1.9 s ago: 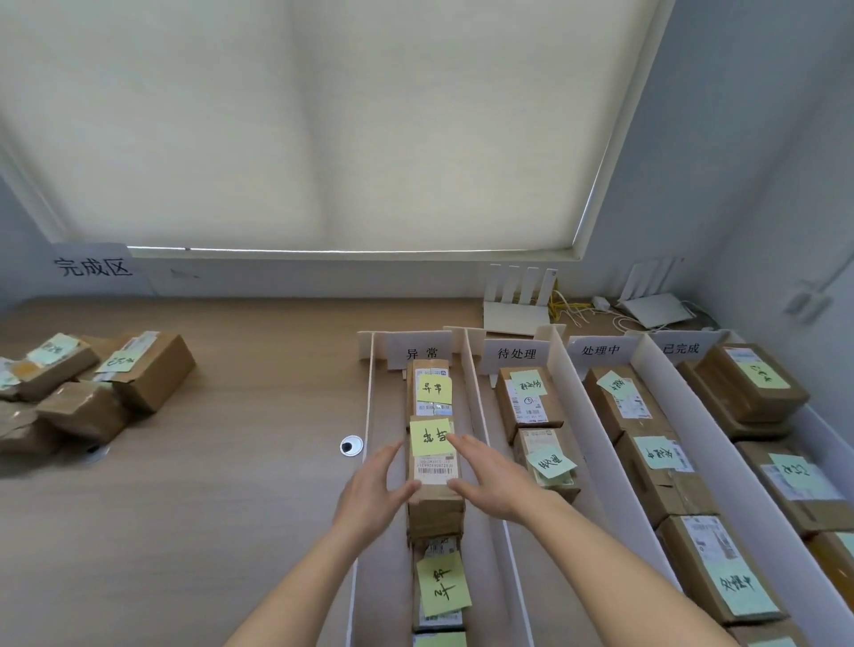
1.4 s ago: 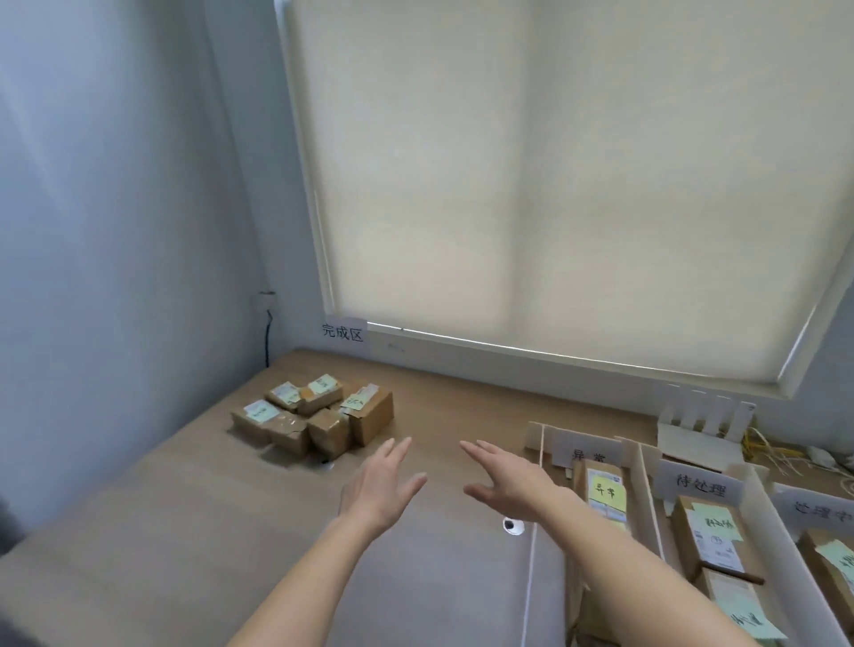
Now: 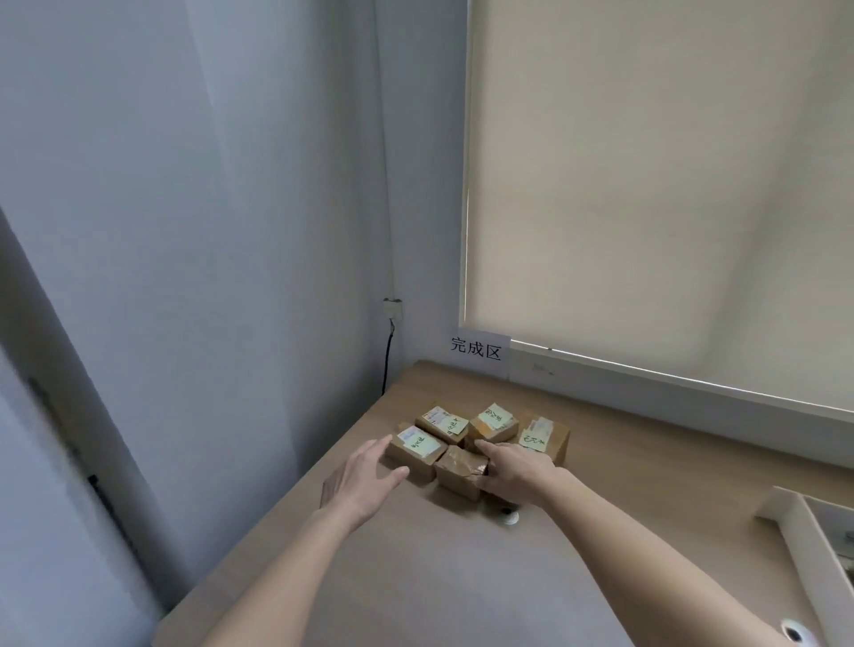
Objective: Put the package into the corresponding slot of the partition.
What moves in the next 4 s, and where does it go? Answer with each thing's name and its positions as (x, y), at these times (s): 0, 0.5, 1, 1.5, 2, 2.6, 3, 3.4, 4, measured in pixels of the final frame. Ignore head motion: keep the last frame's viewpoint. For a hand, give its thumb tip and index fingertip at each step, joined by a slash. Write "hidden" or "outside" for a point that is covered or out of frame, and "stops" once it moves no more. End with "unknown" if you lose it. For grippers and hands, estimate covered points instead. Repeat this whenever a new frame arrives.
small taped cardboard box with yellow note: (460, 472) (460, 472) (460, 472) (466, 474) (468, 480) (463, 448) (479, 425) (528, 451) (669, 583)
left hand: (407, 466)/(388, 431) (422, 449)/(412, 426) (430, 463)/(428, 444) (447, 462)/(443, 444) (455, 463)/(451, 442) (448, 430)/(442, 417) (460, 413)/(451, 406) (511, 476)/(490, 404) (647, 628)/(615, 543)
right hand: (475, 477)/(474, 436) (472, 462)/(476, 434) (465, 470)/(475, 447) (467, 472)/(483, 451) (467, 473)/(484, 451) (458, 445)/(480, 424) (479, 433)/(492, 426) (537, 478)/(554, 467) outside/(743, 594)

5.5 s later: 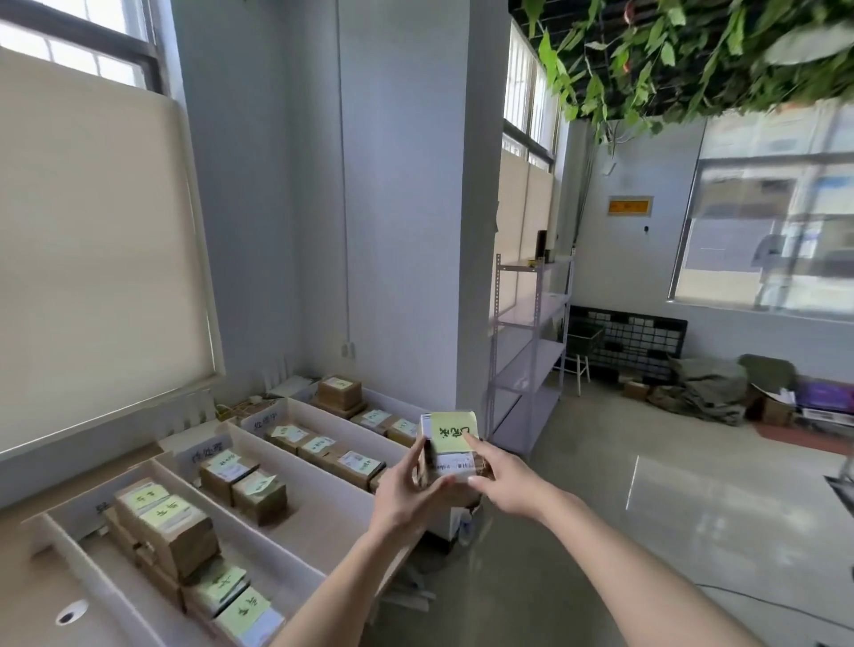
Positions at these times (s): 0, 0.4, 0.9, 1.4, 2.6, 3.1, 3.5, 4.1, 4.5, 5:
small taped cardboard box with yellow note: (450, 451) (483, 406) (457, 351) (411, 343) (374, 395) (373, 393) (375, 384) hidden hidden hidden
left hand: (456, 476)/(424, 434) (486, 419)/(464, 397) (461, 357)/(444, 344) (415, 351)/(396, 341) (380, 403)/(361, 400) (377, 403)/(358, 400) (360, 388)/(340, 386) (253, 400)/(213, 394) (145, 501)/(53, 516) outside
right hand: (470, 480)/(467, 433) (499, 427)/(495, 396) (470, 364)/(465, 343) (421, 353)/(413, 339) (383, 404)/(371, 397) (381, 402)/(370, 393) (370, 386)/(358, 378) (271, 390)/(242, 374) (179, 470)/(121, 456) outside

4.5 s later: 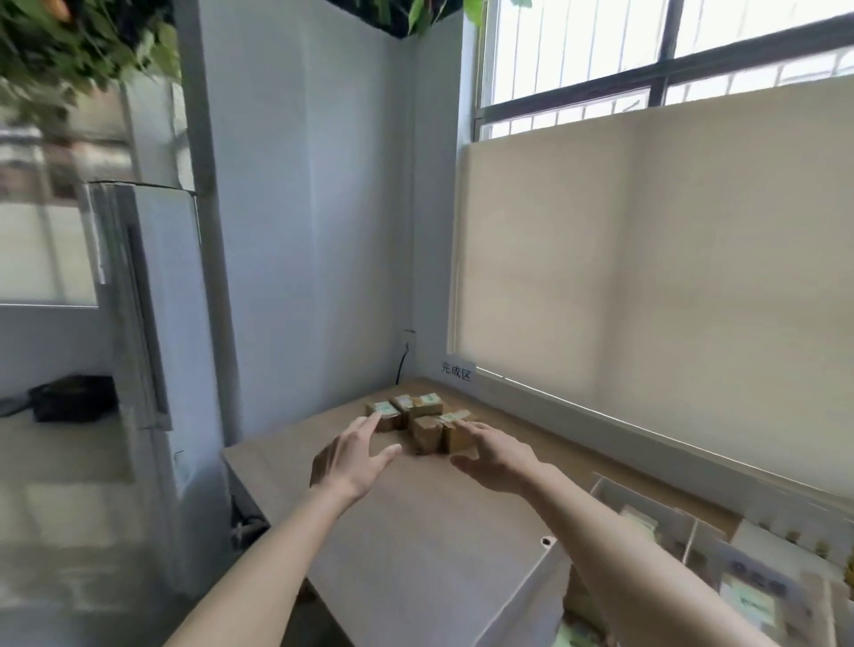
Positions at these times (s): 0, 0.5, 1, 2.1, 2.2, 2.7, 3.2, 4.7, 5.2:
small cardboard box with green note: (427, 434) (427, 434) (427, 434) (427, 434) (427, 434) (427, 434) (424, 436) (429, 407) (412, 379)
left hand: (400, 442)/(380, 407) (316, 406)/(302, 382) (321, 366)/(310, 346) (343, 369)/(345, 360) (351, 370)/(353, 361) (395, 382)/(398, 375) (411, 403)/(413, 398) (401, 385)/(405, 375) (364, 364)/(375, 351)
right hand: (451, 457)/(451, 418) (377, 411)/(380, 383) (370, 372)/(372, 353) (372, 380)/(384, 369) (378, 381)/(390, 370) (410, 394)/(421, 387) (422, 417)/(435, 414) (410, 390)/(416, 386) (369, 367)/(387, 361)

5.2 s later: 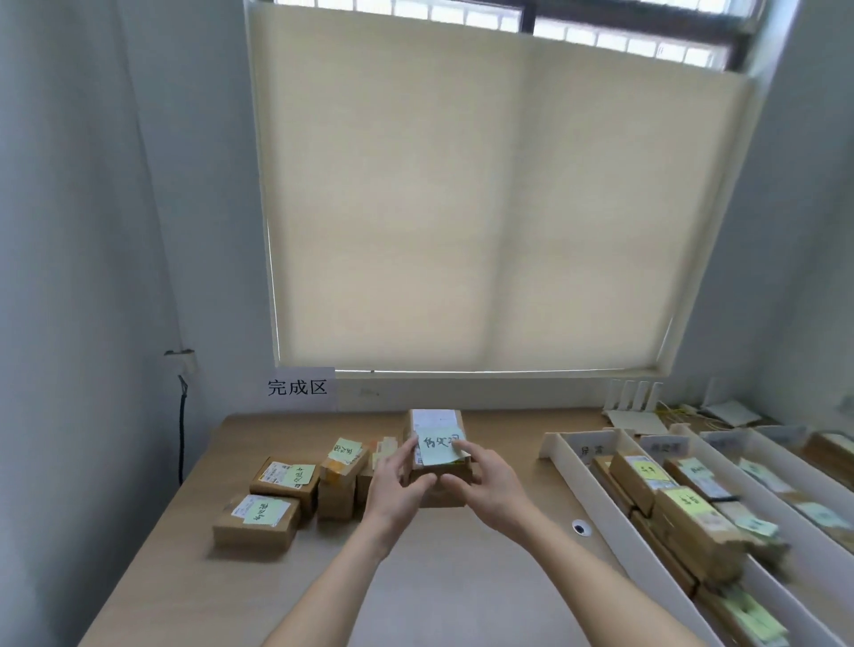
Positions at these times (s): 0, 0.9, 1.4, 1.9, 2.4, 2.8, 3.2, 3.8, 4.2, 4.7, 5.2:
small cardboard box with green note: (436, 446) outside outside outside outside outside outside (818, 575) (823, 574) outside hidden
left hand: (433, 478)/(421, 436) outside outside outside outside outside outside/(835, 588) (830, 602)/(792, 568) (831, 601)/(793, 568) (836, 518)/(799, 494) outside/(817, 381)
right hand: (443, 479)/(453, 444) outside outside outside outside outside outside (840, 602)/(810, 574) (843, 602)/(813, 574) (853, 523)/(822, 496) outside/(821, 381)

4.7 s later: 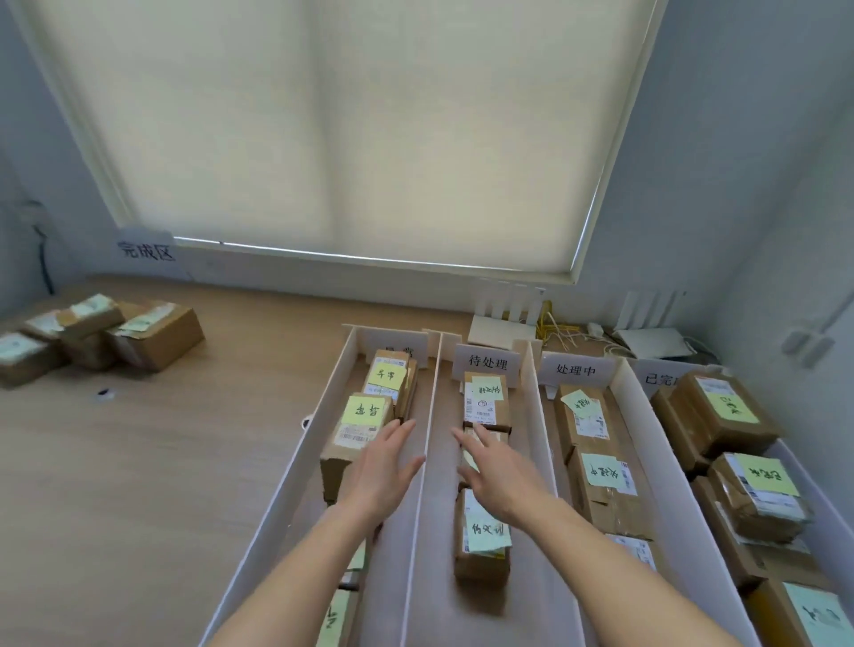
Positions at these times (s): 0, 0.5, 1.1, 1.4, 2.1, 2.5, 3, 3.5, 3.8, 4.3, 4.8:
flat oblong cardboard box with green note: (20, 358) (20, 358) (20, 358) (20, 358) (20, 358) (20, 358) (20, 358) (18, 357) (15, 358) (1, 366) outside
left hand: (423, 451)/(412, 413) outside unknown
right hand: (457, 464)/(451, 423) outside outside outside outside outside outside outside/(20, 335) outside/(21, 336) outside/(1, 339) outside

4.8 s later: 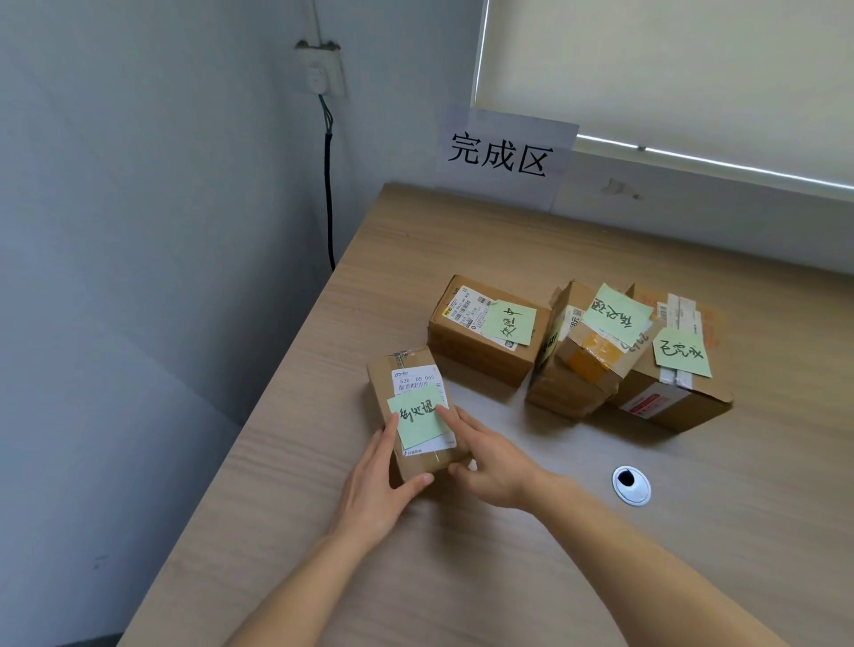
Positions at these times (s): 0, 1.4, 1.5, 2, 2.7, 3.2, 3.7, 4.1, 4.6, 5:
flat oblong cardboard box with green note: (418, 415) hidden hidden hidden hidden hidden hidden hidden outside outside

